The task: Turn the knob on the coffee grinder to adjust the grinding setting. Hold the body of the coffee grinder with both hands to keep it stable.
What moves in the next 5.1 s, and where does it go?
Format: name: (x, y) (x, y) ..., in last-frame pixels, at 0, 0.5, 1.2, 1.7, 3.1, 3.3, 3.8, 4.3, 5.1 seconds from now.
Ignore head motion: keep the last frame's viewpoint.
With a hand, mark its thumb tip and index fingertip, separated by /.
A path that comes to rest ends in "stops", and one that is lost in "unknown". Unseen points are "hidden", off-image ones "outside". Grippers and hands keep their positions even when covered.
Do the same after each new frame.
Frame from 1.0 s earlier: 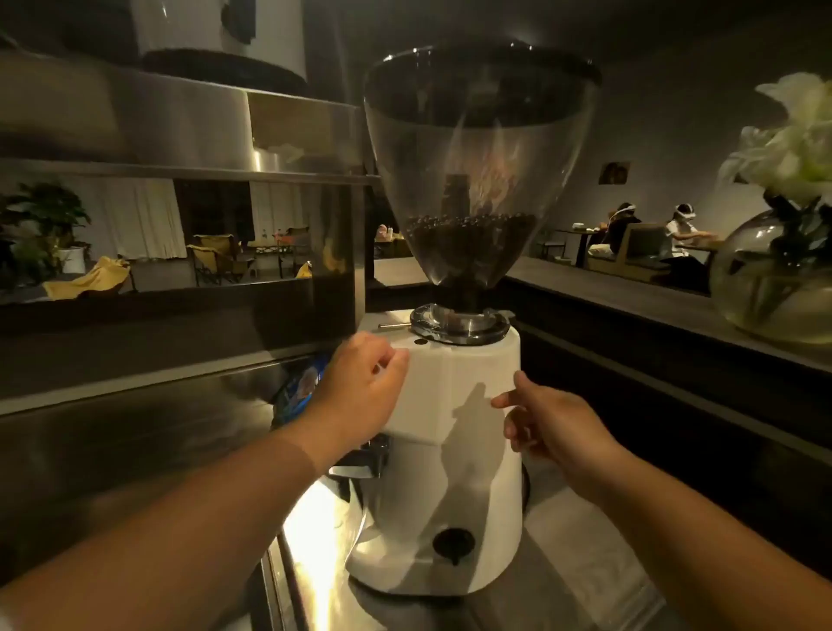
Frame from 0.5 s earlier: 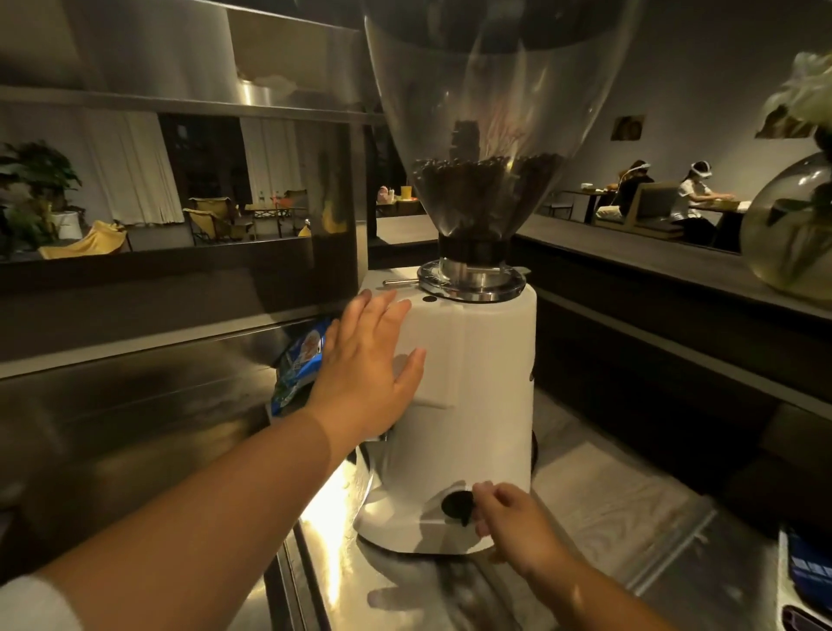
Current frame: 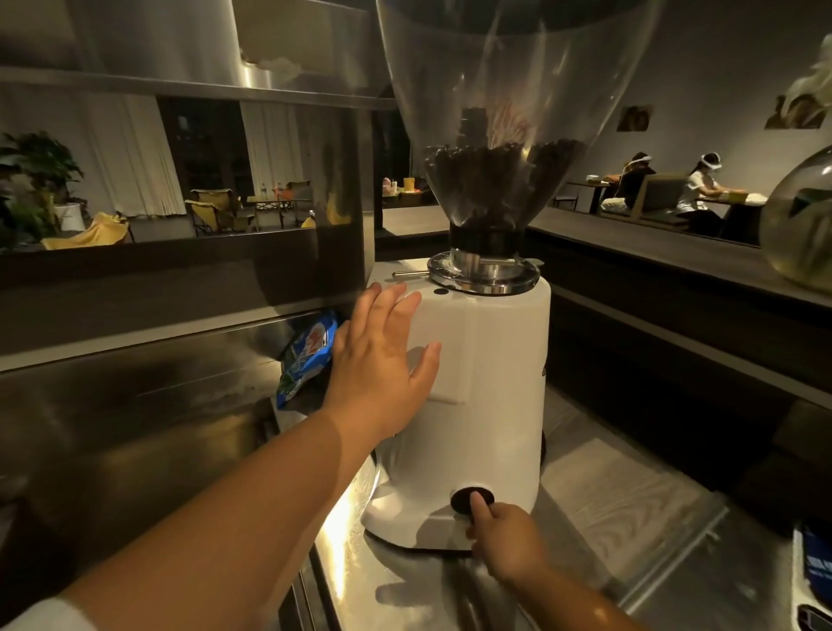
left hand: (436, 337)/(417, 288) (432, 340)/(417, 290) (435, 346)/(416, 286) (437, 349)/(416, 284) (434, 362)/(416, 293) (439, 365)/(418, 294) stops
right hand: (474, 489)/(464, 533) (484, 497)/(467, 518) (515, 463)/(558, 439) (493, 451)/(539, 412) (497, 453)/(534, 417) stops

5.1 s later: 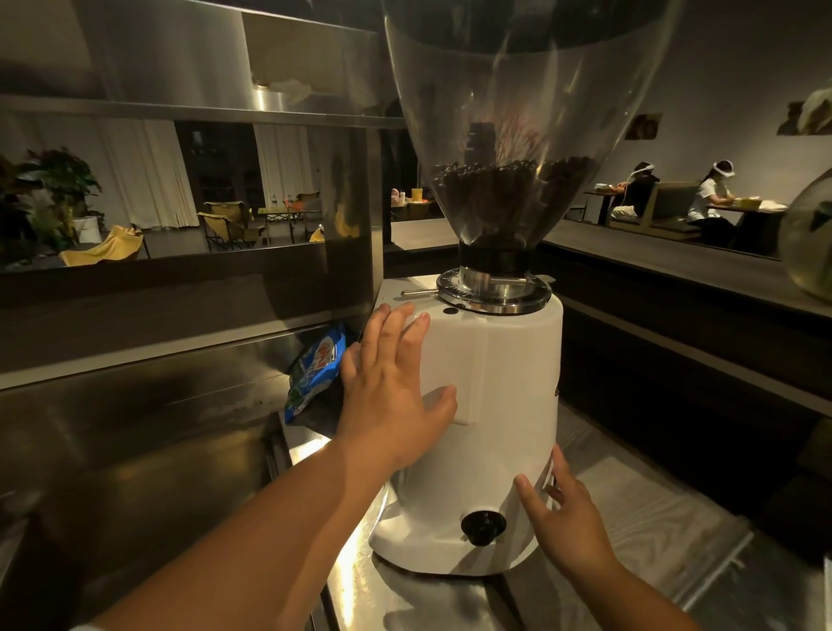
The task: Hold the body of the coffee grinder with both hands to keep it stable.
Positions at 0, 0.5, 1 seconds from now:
right hand: (513, 474)/(550, 437) (513, 475)/(549, 441) (521, 476)/(544, 458)

